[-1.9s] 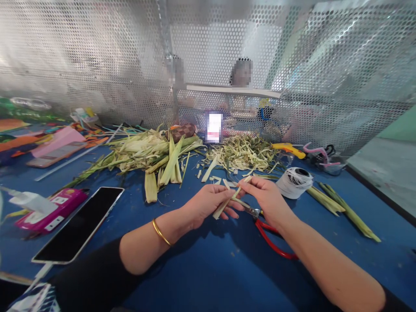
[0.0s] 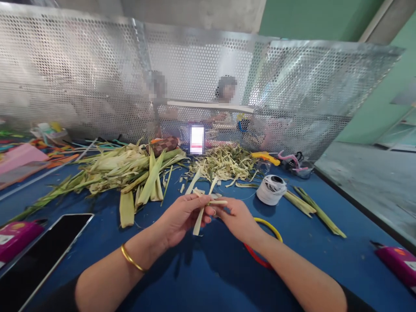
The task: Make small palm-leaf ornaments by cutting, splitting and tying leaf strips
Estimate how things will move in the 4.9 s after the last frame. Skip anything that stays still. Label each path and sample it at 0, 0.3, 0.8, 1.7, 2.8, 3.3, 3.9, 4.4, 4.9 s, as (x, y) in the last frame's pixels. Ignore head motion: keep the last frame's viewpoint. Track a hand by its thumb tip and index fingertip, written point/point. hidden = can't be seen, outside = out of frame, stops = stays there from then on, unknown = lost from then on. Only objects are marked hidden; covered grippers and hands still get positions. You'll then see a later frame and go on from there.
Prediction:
crossed leaf-strip ornament: (207, 202) (193, 187) (222, 232) (215, 227) (217, 227) (217, 227) (216, 232) stops
large green husk leaf: (321, 213) (321, 213) (319, 211) (317, 208) (306, 197) (307, 197) (320, 208) (231, 206) (222, 213)
short pale husk piece: (299, 203) (299, 203) (299, 203) (299, 203) (296, 200) (298, 194) (286, 200) stops
left hand: (213, 197)/(213, 204) (198, 181)/(199, 189) (214, 235)/(221, 239) (209, 224)/(222, 218) (216, 216)/(221, 215) (216, 218)/(221, 216) (215, 212)/(219, 211) (234, 219)/(233, 219) (219, 205)/(219, 215)
right hand: (209, 208)/(204, 216) (238, 185)/(234, 184) (298, 184)/(295, 181) (312, 199)/(311, 199) (297, 201)/(300, 203) (302, 197)/(303, 199) (319, 207)/(321, 213) (246, 224)/(243, 223) (234, 222)/(234, 224)

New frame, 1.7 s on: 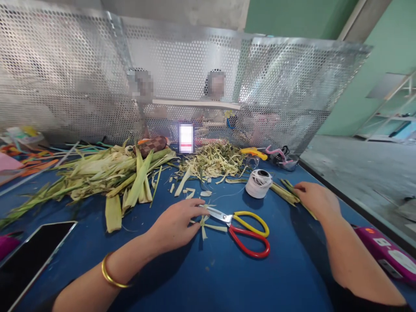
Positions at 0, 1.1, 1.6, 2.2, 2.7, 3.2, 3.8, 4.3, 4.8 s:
large green husk leaf: (300, 198) (291, 188) (291, 188) (303, 197) (217, 202) (210, 210) (210, 213) (210, 215) (200, 214)
short pale husk piece: (285, 194) (280, 191) (281, 186) (271, 193) stops
left hand: (197, 222)/(211, 215) (204, 213)/(209, 212) (204, 215)/(210, 213) (203, 209)/(207, 208) (219, 214)/(220, 215) (205, 202)/(207, 211) (212, 222)/(212, 212) (209, 219)/(211, 208) (210, 213)/(206, 214)
right hand: (296, 190)/(295, 190) (283, 193)/(285, 194) (287, 189)/(289, 191) (302, 197)/(304, 202) (232, 218)/(229, 218) (221, 218)/(222, 219) (218, 219)/(221, 229) (220, 223)/(219, 217) (215, 237)/(216, 226)

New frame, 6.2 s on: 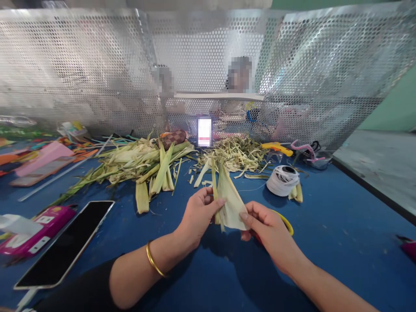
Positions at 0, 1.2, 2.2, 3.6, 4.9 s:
large green husk leaf: (229, 202) (240, 219) (248, 216) (250, 217) (320, 213)
narrow tapered husk strip: hidden hidden hidden (236, 201) (218, 193)
left hand: (228, 199)/(223, 196) (226, 198)/(222, 206) (232, 209)/(233, 209) (236, 209)/(233, 211) (220, 189)/(218, 197)
right hand: (237, 212)/(242, 221) (238, 219)/(242, 227) (244, 212)/(236, 204) (233, 228)/(231, 221) unknown

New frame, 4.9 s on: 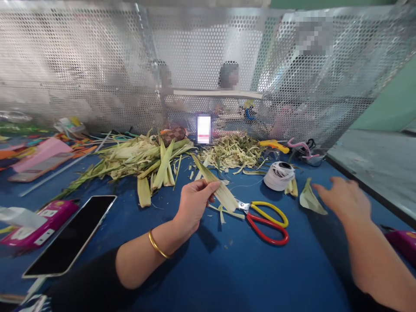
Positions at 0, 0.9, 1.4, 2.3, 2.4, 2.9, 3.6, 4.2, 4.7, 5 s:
narrow tapered husk strip: (218, 186) (239, 179) (225, 220) (212, 221) (202, 212) (382, 276) (221, 201) (222, 191) (203, 196) (212, 182)
left hand: (220, 182)/(218, 190) (198, 165)/(212, 175) (230, 190)/(229, 198) (228, 187)/(223, 199) (214, 175)/(211, 186) (188, 160)/(187, 168) (217, 180)/(213, 187) (224, 181)/(222, 185) (214, 177)/(216, 183) (218, 180)/(219, 187)

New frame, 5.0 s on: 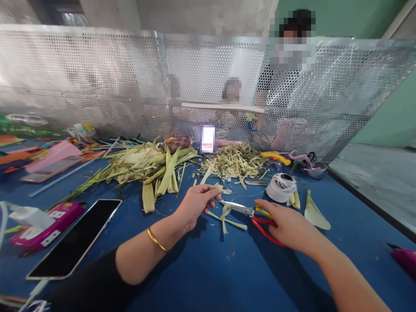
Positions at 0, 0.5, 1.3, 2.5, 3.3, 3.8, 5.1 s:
red and yellow scissors: (254, 215) (252, 205) (254, 209) (250, 215) (255, 205) (263, 199) (253, 212)
narrow tapered husk strip: (216, 191) (216, 188) (216, 186) (220, 190) (222, 189) (227, 193) (235, 215)
left hand: (223, 189)/(223, 196) (220, 188)/(221, 193) (221, 186)/(218, 189) (225, 192)/(224, 196) (225, 192)/(223, 193) (234, 196)/(227, 201) (235, 209)/(230, 215)
right hand: (277, 227)/(256, 204) (248, 217)/(246, 200) (247, 228)/(245, 201) (243, 226)/(239, 208) (245, 214)/(245, 203) (252, 208)/(248, 197) (239, 227)/(240, 212)

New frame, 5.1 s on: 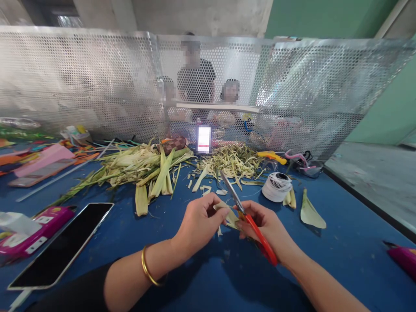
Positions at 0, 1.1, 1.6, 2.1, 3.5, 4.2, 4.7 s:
red and yellow scissors: (244, 212) (248, 211) (253, 208) (255, 204) (253, 208) (262, 245) (262, 245)
narrow tapered husk strip: (228, 216) (233, 223) (236, 221) (216, 189) (225, 191) (219, 208) (219, 187)
left hand: (228, 210)/(223, 216) (230, 223)/(229, 232) (236, 225)/(232, 233) (218, 193)/(216, 199) (227, 194)/(225, 188) (223, 218)/(227, 197) (215, 188)/(212, 187)
right hand: (232, 228)/(234, 213) (239, 222)/(238, 207) (240, 216)/(241, 204) (245, 214)/(245, 200) (256, 212)/(257, 207) (223, 214)/(221, 220) (227, 200)/(228, 202)

